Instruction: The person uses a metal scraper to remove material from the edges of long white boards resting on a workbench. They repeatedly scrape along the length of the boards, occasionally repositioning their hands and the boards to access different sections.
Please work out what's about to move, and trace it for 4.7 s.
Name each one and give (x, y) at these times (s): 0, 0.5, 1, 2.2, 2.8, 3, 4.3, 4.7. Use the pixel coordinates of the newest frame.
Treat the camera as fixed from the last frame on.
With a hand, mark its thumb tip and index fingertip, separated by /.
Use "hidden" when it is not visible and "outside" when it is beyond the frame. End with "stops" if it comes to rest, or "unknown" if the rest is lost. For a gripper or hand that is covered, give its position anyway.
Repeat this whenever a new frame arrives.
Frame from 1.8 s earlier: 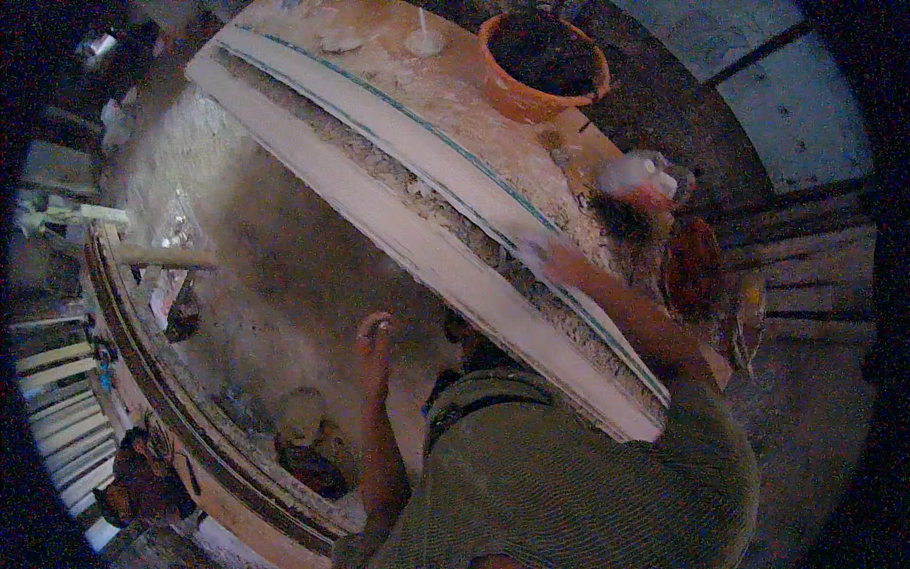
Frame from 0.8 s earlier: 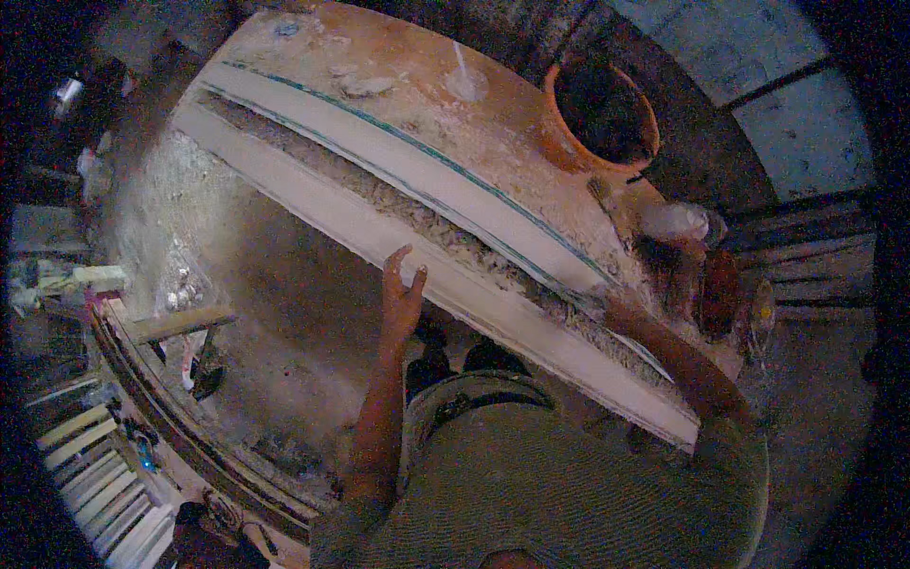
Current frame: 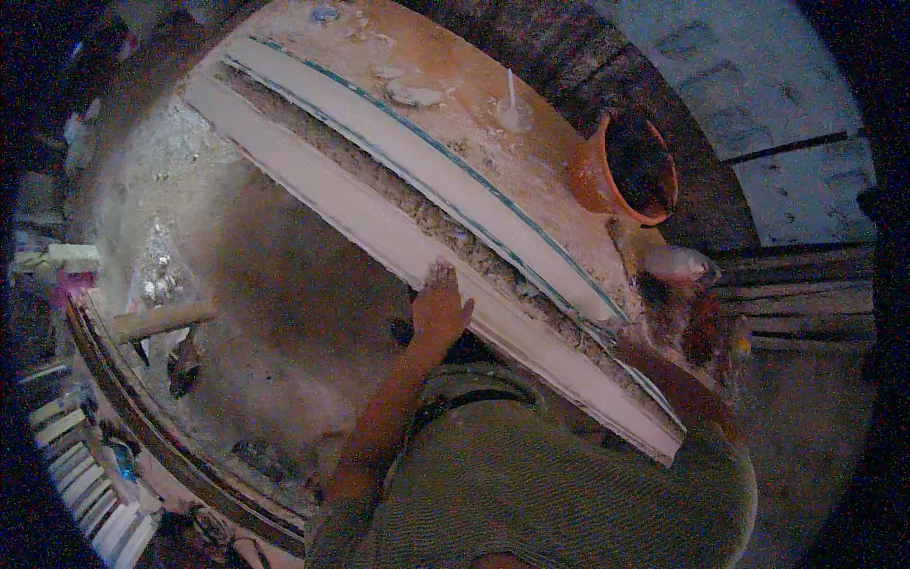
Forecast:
metal scraper: (600, 334) (386, 168) (491, 248) (308, 106) (381, 150) (272, 92) (300, 94) (259, 75)
left hand: (471, 298)/(450, 263) (423, 254)/(410, 237) (384, 191)/(393, 195) (284, 108)/(299, 106) (251, 123)/(275, 120) (233, 113)/(254, 114) (211, 66)/(227, 72) (206, 63)/(223, 65)
right hand: (587, 304)/(579, 287) (398, 188)/(391, 166) (499, 272)/(497, 259) (330, 130)/(334, 121) (387, 151)/(383, 135) (291, 113)/(295, 105) (291, 103)/(302, 104) (258, 84)/(261, 74)

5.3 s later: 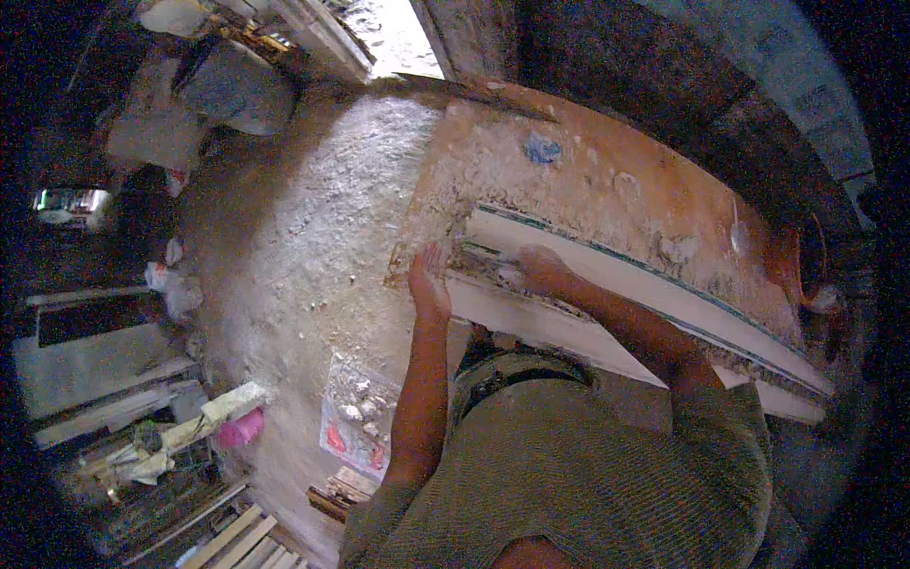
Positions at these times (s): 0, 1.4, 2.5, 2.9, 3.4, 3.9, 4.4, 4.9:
metal scraper: (506, 270) (486, 222) (488, 209) (495, 199) (498, 191) (526, 218) (479, 189) (498, 176)
left hand: (416, 253)/(423, 242) (464, 248)/(459, 243) (463, 246)/(460, 240) (467, 243)/(462, 238) (474, 247)/(468, 240) (477, 235)/(462, 232) (448, 235)/(440, 223) (467, 232)/(465, 230)
right hand: (509, 271)/(515, 262) (503, 231)/(504, 225) (503, 216)/(505, 211) (503, 208)/(505, 204) (513, 195)/(515, 192) (522, 226)/(522, 217) (490, 190)/(491, 185) (500, 189)/(498, 180)

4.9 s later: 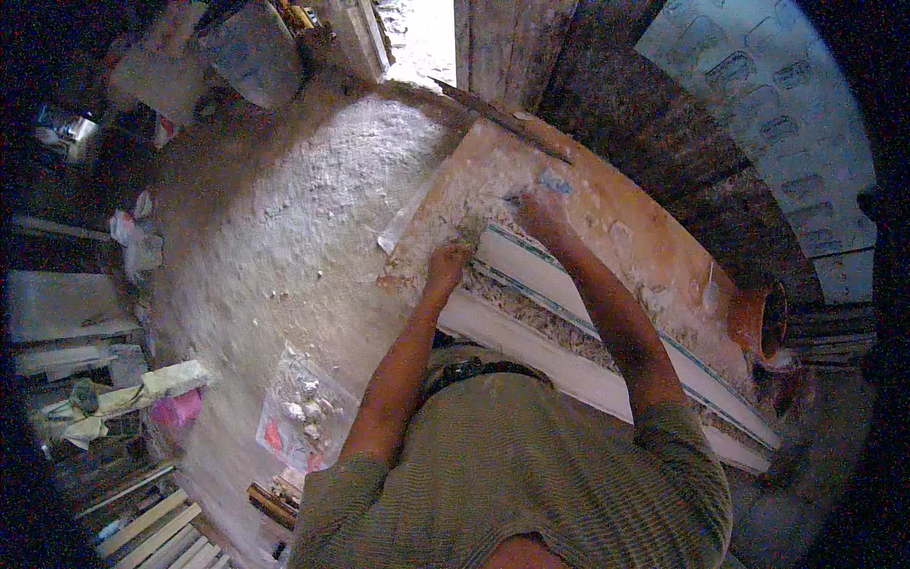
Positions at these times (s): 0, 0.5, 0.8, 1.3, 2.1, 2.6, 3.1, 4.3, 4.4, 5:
metal scraper: (513, 201) (523, 284) (487, 267) (505, 256) (473, 318) (447, 304) (451, 280) (437, 283) (458, 292) (505, 311)
left hand: (467, 248)/(464, 245) (477, 240)/(467, 243) (473, 232)/(466, 237) (473, 231)/(466, 238) (378, 301)/(377, 299) (402, 323)/(400, 319) (368, 277)/(371, 274) (410, 279)/(424, 274) (435, 287)/(446, 285) (481, 304)/(487, 297)
right hand: (513, 213)/(512, 204) (537, 302)/(535, 287) (502, 288)/(510, 276) (526, 280)/(536, 263) (487, 341)/(480, 320) (465, 326)/(464, 307) (459, 305)/(464, 292) (488, 365)/(500, 359) (488, 363)/(498, 357) (532, 379)/(535, 375)

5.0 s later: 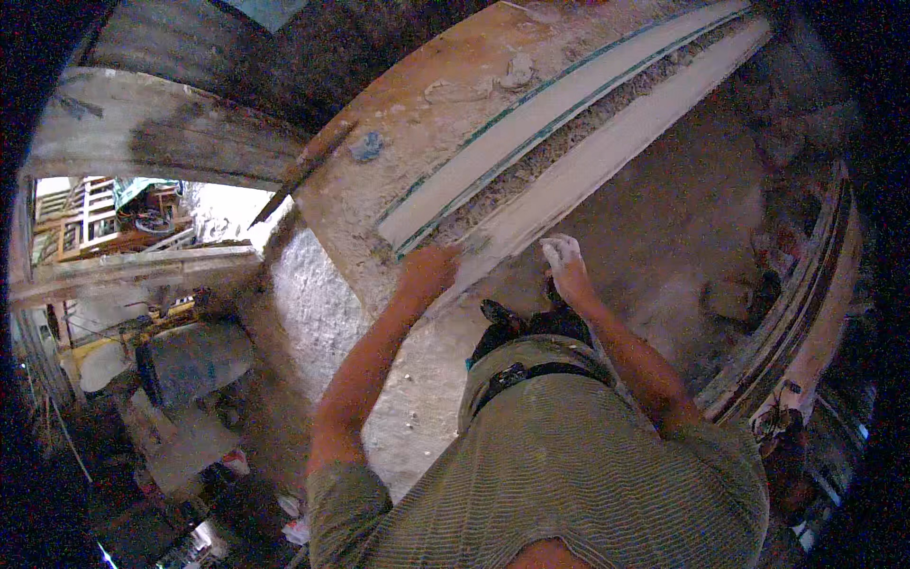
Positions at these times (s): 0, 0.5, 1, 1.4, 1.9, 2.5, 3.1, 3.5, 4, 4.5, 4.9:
metal scraper: (469, 245) (452, 258) (519, 204) (611, 127) (630, 107) (630, 114) (399, 309) (410, 297) (416, 293) (432, 283) (428, 278)
left hand: (452, 267)/(451, 257) (444, 272)/(445, 262) (508, 220)/(505, 210) (593, 141)/(589, 137) (618, 118)/(612, 112) (621, 124)/(614, 118) (394, 336)/(388, 325) (406, 319)/(399, 307) (411, 321)/(401, 306) (432, 302)/(417, 284) (425, 294)/(413, 276)
right hand: (548, 244)/(548, 238) (587, 226)/(586, 233) (596, 217)/(598, 217) (625, 214)/(631, 222) (654, 194)/(658, 204) (655, 205)/(654, 210) (544, 276)/(548, 279) (495, 296)/(502, 289) (510, 269)/(516, 262) (528, 255)/(527, 254) (548, 237)/(542, 238)

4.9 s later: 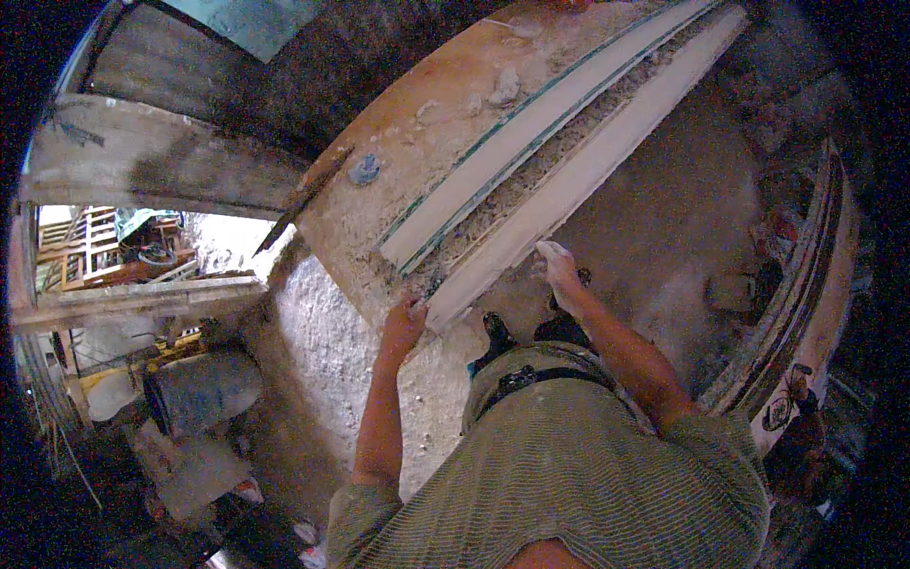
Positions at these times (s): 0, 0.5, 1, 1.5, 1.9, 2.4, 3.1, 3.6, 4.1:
metal scraper: (428, 290) (520, 201) (583, 135) (607, 115) (608, 128) (625, 114) (643, 98) stops
left hand: (426, 305)/(414, 289) (520, 217)/(508, 201) (583, 149)/(571, 130) (607, 122)/(592, 110) (598, 142)/(597, 130) (613, 122)/(613, 115) (631, 106)/(632, 99) (634, 96)/(635, 88) (633, 104)/(632, 95)
right hand: (538, 244)/(532, 246) (589, 238)/(584, 240) (640, 202)/(630, 201) (674, 212)/(667, 216) (701, 205)/(696, 211) (676, 119)/(683, 124) (662, 131)/(664, 133) (659, 138)/(659, 134) (661, 135)/(657, 132)

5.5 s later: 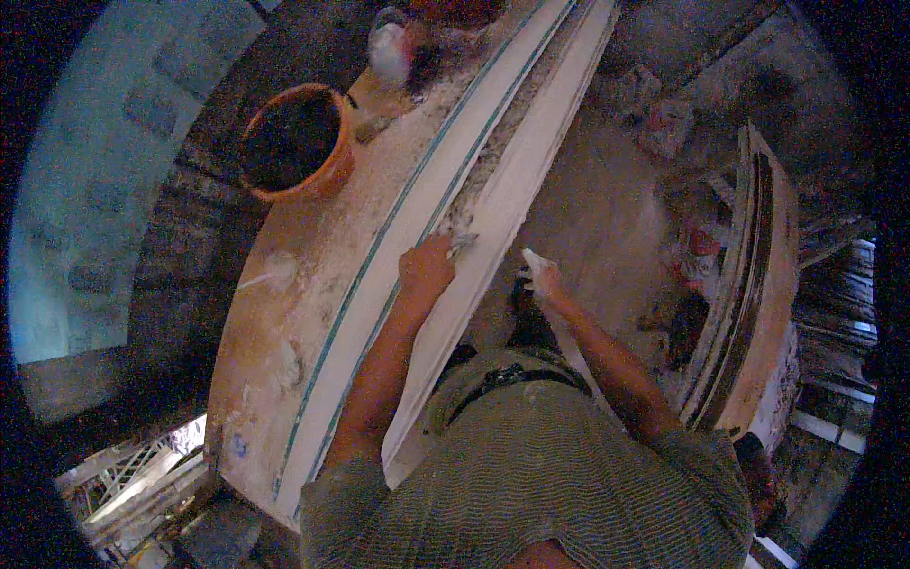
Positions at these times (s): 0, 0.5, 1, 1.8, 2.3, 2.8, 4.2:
metal scraper: (462, 243) (489, 194) (507, 177) (554, 100) (524, 123) (533, 107) hidden
left hand: (446, 261)/(447, 241) (481, 218)/(475, 200) (496, 203)/(488, 186) (549, 117)/(543, 107) (535, 128)/(516, 135) (539, 119)/(522, 115) (596, 120)/(585, 124)
right hand: (512, 268)/(518, 249) (593, 215)/(579, 224) (602, 173)/(585, 182) (582, 117)/(572, 124) (608, 70)/(597, 79) (595, 67)/(587, 77) (615, 3)/(607, 0)

